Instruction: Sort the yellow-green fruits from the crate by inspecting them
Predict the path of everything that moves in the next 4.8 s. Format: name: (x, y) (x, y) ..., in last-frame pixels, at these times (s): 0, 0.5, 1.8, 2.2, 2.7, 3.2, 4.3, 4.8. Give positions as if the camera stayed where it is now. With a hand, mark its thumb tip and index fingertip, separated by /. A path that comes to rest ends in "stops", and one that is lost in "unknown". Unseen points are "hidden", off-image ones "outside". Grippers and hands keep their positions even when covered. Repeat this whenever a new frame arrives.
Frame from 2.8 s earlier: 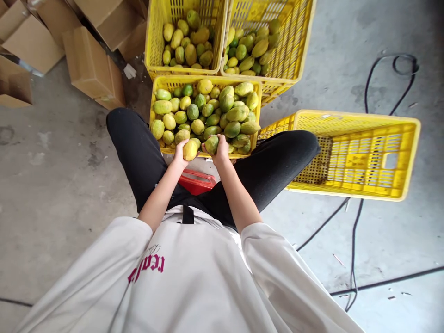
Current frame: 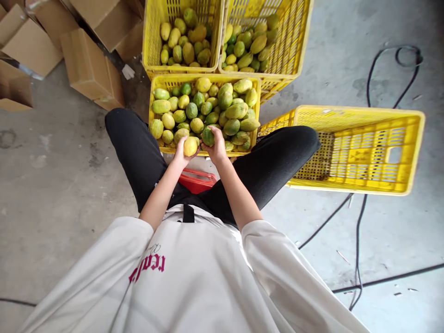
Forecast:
small yellow lemon: (191, 146) (192, 147) (193, 149) (192, 153) (190, 154) (193, 93) hidden hidden
green lemon: (208, 137) (209, 135) (211, 134) (210, 138) (250, 48) hidden hidden hidden
large yellow lemon: (181, 135) (181, 135) (181, 135) (181, 135) (181, 135) hidden (183, 135) (171, 133)
left hand: (187, 135)/(191, 135) (191, 137)/(192, 135) (193, 136)/(192, 138) (193, 140)/(190, 143) (189, 142)/(188, 144) (176, 95)/(191, 89) (190, 136)/(181, 123) unknown
right hand: (208, 125)/(208, 128) (209, 128)/(213, 127) (216, 117)/(213, 126) (215, 125)/(212, 131) (257, 75)/(238, 73) (295, 116)/(283, 114) (270, 119)/(269, 120) (254, 124)/(254, 126)

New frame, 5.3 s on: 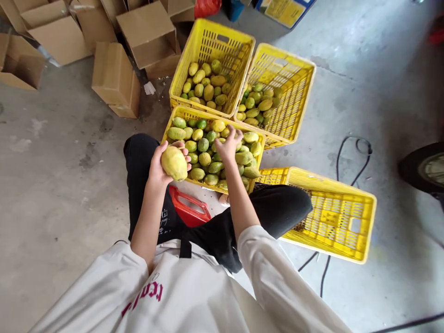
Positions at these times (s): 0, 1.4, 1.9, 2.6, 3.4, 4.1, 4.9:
large yellow lemon: (174, 163) (181, 176) (166, 186) (182, 167) (204, 178) (203, 179) (207, 187)
round-ended green lemon: hidden (252, 180) (246, 176) (243, 189) (241, 186) (249, 194) (238, 195)
left hand: (168, 131)/(182, 142) (173, 161)/(184, 160) (171, 181)/(168, 166) (180, 146)/(193, 153) (202, 152)/(214, 167) (212, 169)/(209, 167) (204, 167)/(219, 177)

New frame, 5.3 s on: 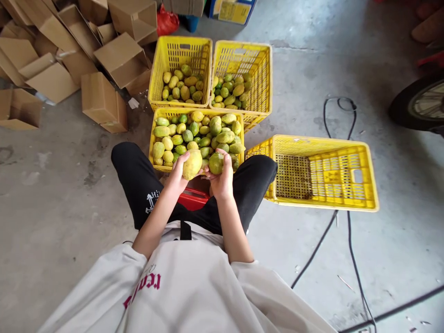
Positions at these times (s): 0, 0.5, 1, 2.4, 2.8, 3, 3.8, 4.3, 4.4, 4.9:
left hand: (189, 148)/(194, 150) (191, 148)/(198, 154) (190, 149)/(195, 155) (192, 151)/(191, 156) stops
right hand: (223, 151)/(216, 152) (228, 151)/(217, 158) (212, 156)/(217, 156) (205, 158)/(208, 155) (220, 154)/(214, 159) unknown

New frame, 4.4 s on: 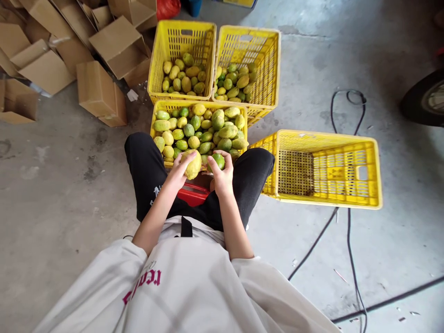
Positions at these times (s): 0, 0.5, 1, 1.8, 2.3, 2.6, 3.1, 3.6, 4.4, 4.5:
left hand: (196, 148)/(193, 152) (187, 146)/(195, 154) (187, 149)/(192, 154) (183, 152)/(195, 153) (190, 153)/(192, 155) (186, 151)/(196, 153) (191, 152)/(192, 156) (194, 153)/(193, 153) (188, 144)/(193, 152) (194, 147)/(191, 153)
right hand: (207, 153)/(214, 155) (224, 149)/(215, 159) (221, 151)/(210, 157) (224, 149)/(213, 155) (223, 149)/(214, 155) (223, 147)/(215, 157) (219, 149)/(214, 159) (214, 152)/(218, 154) (208, 154)/(216, 153) (207, 155)/(219, 155)

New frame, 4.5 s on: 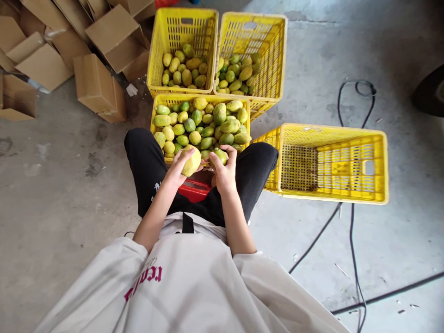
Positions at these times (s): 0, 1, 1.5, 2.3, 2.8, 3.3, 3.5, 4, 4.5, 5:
left hand: (195, 142)/(192, 149) (190, 148)/(197, 150) (191, 147)/(193, 151) (193, 148)/(194, 151) (183, 146)/(189, 149) (188, 147)/(194, 151) (183, 143)/(191, 147) (185, 148)/(193, 152) (187, 150)/(195, 151) (193, 150)/(194, 150)
right hand: (209, 150)/(220, 150) (218, 144)/(214, 154) (214, 147)/(222, 151) (217, 145)/(217, 151) (224, 143)/(217, 153) (223, 142)/(214, 156) (221, 143)/(215, 153) (219, 143)/(216, 157) (221, 143)/(214, 156) (210, 148)/(213, 152)

